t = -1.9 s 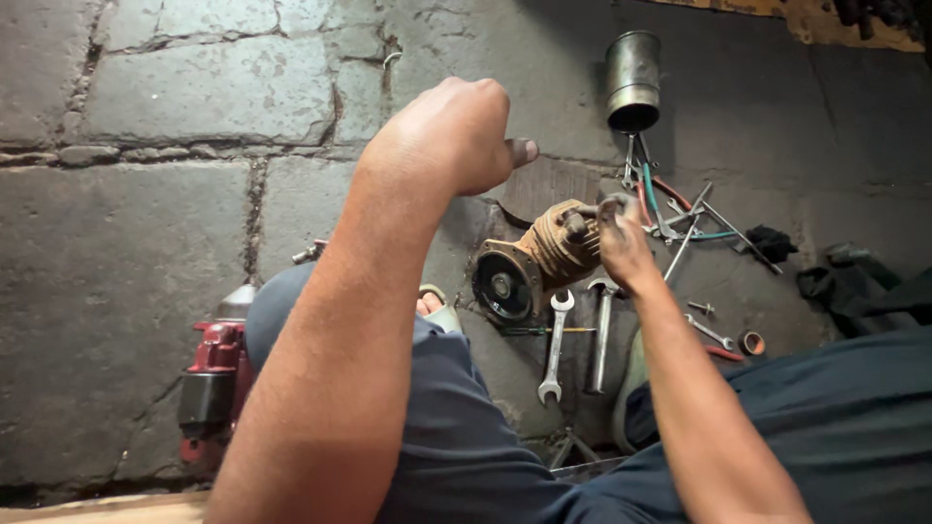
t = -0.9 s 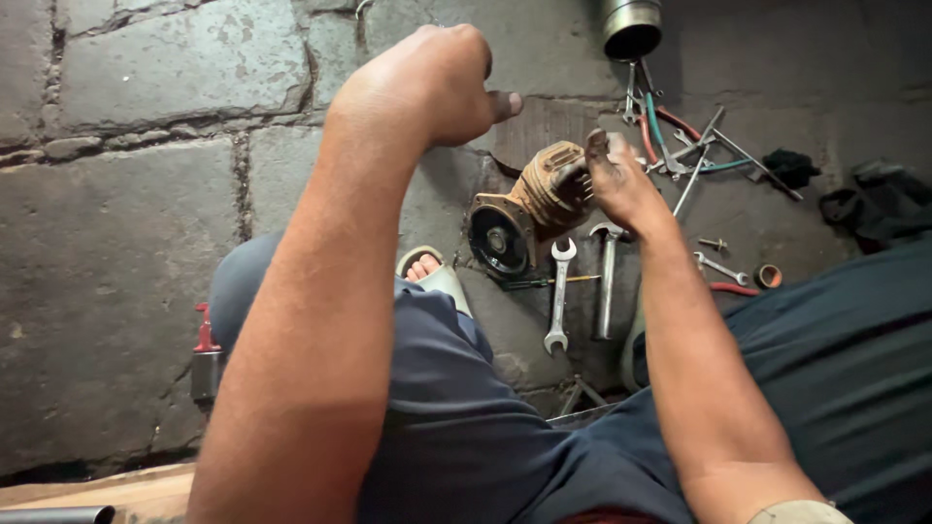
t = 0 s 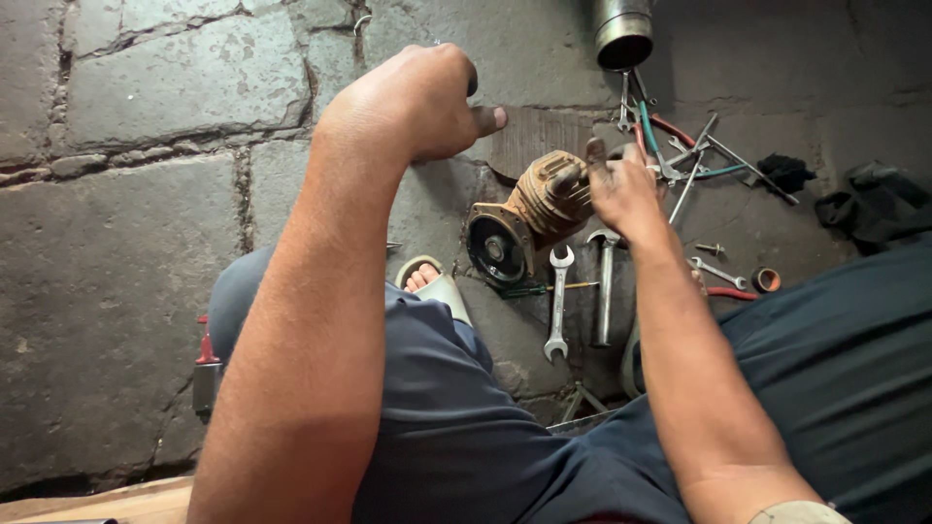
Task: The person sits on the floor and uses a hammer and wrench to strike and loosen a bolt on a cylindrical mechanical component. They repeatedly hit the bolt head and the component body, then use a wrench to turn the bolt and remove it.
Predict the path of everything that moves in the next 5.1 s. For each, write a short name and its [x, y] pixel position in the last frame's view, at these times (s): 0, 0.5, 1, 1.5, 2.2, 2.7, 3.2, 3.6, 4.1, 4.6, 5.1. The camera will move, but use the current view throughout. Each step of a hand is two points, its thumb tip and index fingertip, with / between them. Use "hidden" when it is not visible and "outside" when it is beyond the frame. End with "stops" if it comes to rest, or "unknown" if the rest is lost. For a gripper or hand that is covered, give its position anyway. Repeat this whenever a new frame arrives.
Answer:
rusty finned compressor pump: [530, 214] [530, 214] [530, 214] [530, 214] [530, 214] [530, 214] [530, 214] [530, 214] [530, 214] [549, 183] [551, 204]
threaded metal elbow fitting: [571, 176] [567, 174] [559, 172] [567, 183] [561, 176] [564, 175] [557, 180] [561, 172] [579, 166] [636, 124] [709, 212]
left hand: [498, 121]/[459, 102] [500, 123]/[470, 69] [504, 130]/[480, 94] [502, 131]/[485, 100] [505, 141]/[485, 111] [508, 144]/[490, 114] [509, 149]/[493, 117] [509, 153]/[488, 118] [505, 157]/[485, 123] [505, 192]/[491, 186] [510, 218]/[497, 203]
right hand: [586, 167]/[595, 176] [586, 161]/[575, 162] [565, 170]/[560, 170] [581, 161]/[593, 168] [560, 167]/[558, 165] [574, 169]/[583, 168] [566, 197]/[546, 168] [545, 183]/[555, 162] [583, 179]/[577, 156] [638, 140]/[628, 111] [745, 236]/[708, 198]

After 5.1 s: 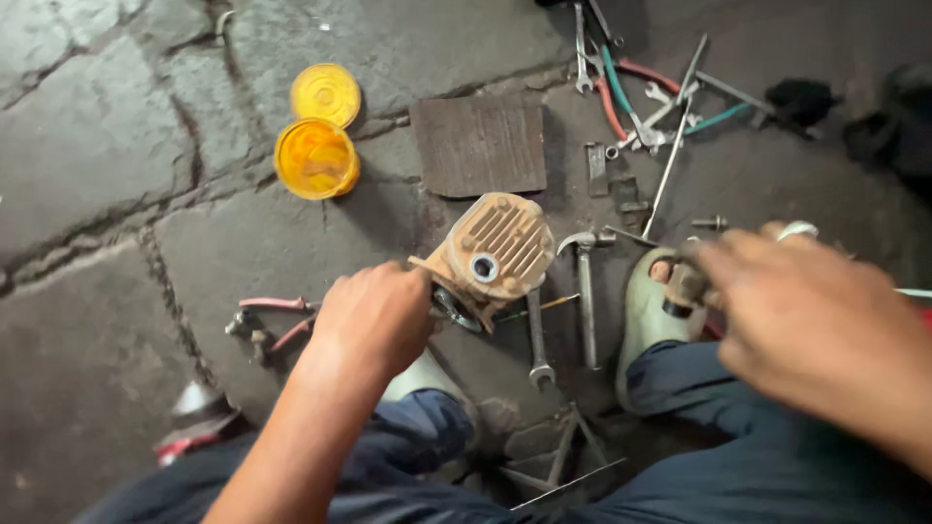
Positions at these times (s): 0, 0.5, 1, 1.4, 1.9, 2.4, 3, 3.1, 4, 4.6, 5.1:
rusty finned compressor pump: [488, 262] [481, 281] [490, 281] [492, 276] [479, 277] [462, 267] stops
threaded metal elbow fitting: [687, 284] [639, 339] [607, 326] [566, 313] [536, 338] [530, 300] [511, 284] [522, 276] [497, 292] [308, 335] [223, 355]
left hand: [427, 326]/[408, 305] [412, 311]/[409, 288] [430, 325]/[425, 307] [445, 297]/[445, 288] [436, 309]/[436, 290] [488, 317]/[505, 283] [499, 308]/[501, 285] [481, 283]/[506, 265] [485, 297]/[507, 271] [205, 280]/[197, 272] [222, 322]/[196, 328]
right hand: [736, 327]/[686, 259] [687, 372]/[639, 325] [637, 339]/[614, 301] [580, 312]/[577, 292] [551, 334]/[527, 331] [557, 306]/[547, 288] [546, 309]/[540, 268] [549, 300]/[554, 247] [525, 337]/[497, 297] [533, 372]/[498, 327] [565, 281]/[547, 261]

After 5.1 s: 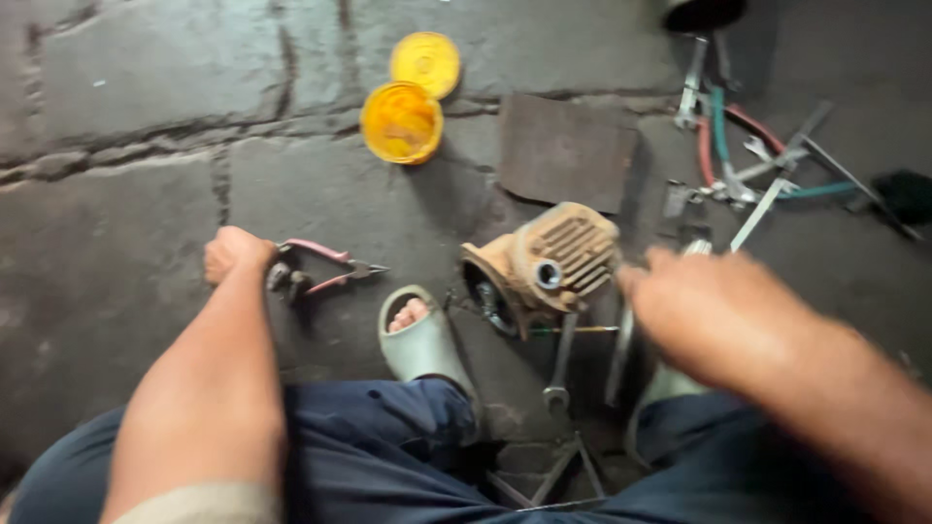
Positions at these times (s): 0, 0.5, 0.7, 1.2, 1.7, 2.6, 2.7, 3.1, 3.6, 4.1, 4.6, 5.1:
rusty finned compressor pump: [539, 268] [539, 268] [539, 268] [540, 256] [553, 238] [556, 239] [555, 242] [560, 241] [561, 240] [552, 240] stops
steel claw hammer: [620, 346] [620, 346] [620, 346] [619, 294] [677, 366] [641, 346] [624, 363] [569, 297] [634, 246] [667, 239] [617, 249] [696, 251]
left hand: [274, 248]/[248, 247] [500, 152]/[467, 120] [519, 158]/[461, 119] [538, 346]/[474, 220] [566, 313]/[510, 206] [564, 308]/[520, 213] [565, 307]/[519, 213] [566, 309]/[521, 213] [567, 310]/[519, 210] stops
right hand: [656, 303]/[638, 278] [746, 272]/[724, 218] [715, 311]/[737, 305] [597, 336]/[621, 330] [692, 374]/[654, 399] [653, 402]/[638, 422] [632, 395]/[619, 421] [591, 320]/[597, 349] [645, 325]/[622, 341] [660, 270]/[642, 305] [641, 256]/[637, 292] [688, 287]/[658, 320]

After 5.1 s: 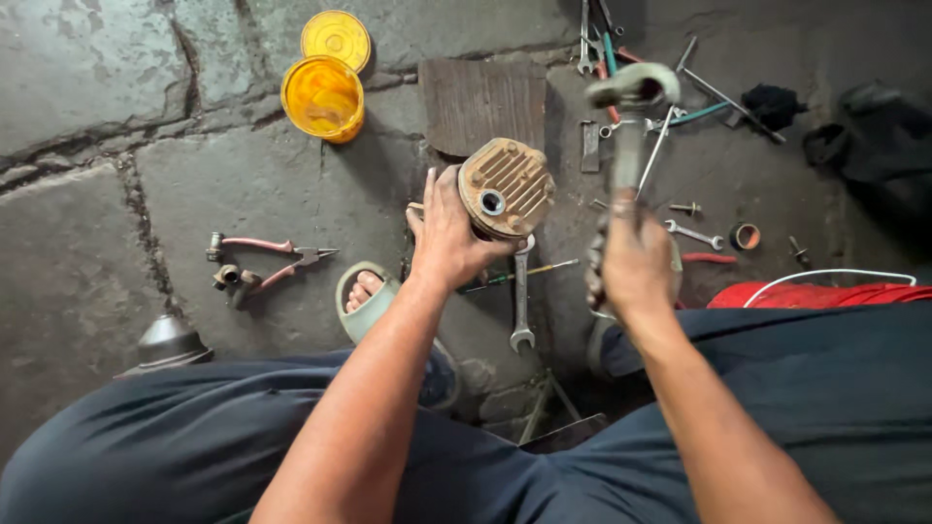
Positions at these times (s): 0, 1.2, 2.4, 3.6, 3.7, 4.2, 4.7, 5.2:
rusty finned compressor pump: [497, 196] [497, 195] [497, 194] [506, 194] [505, 190] [510, 188] [519, 185] [520, 183]
steel claw hammer: [626, 160] [613, 246] [561, 268] stops
offset ring wrench: hidden hidden [650, 95] outside [682, 202] [593, 264] [593, 284] [609, 355]
left hand: [522, 250]/[461, 161] [520, 241]/[458, 158] [505, 250]/[471, 146] [517, 240]/[468, 131] [518, 236]/[467, 131] [516, 248]/[489, 130] [531, 234]/[563, 163] [527, 235]/[563, 173]
right hand: [625, 197]/[606, 235] [601, 251]/[598, 282] [594, 130]/[600, 137] [843, 54]/[797, 106] [651, 177]/[638, 211] [594, 268]/[602, 255] [581, 293]/[602, 249] [564, 319]/[586, 248]

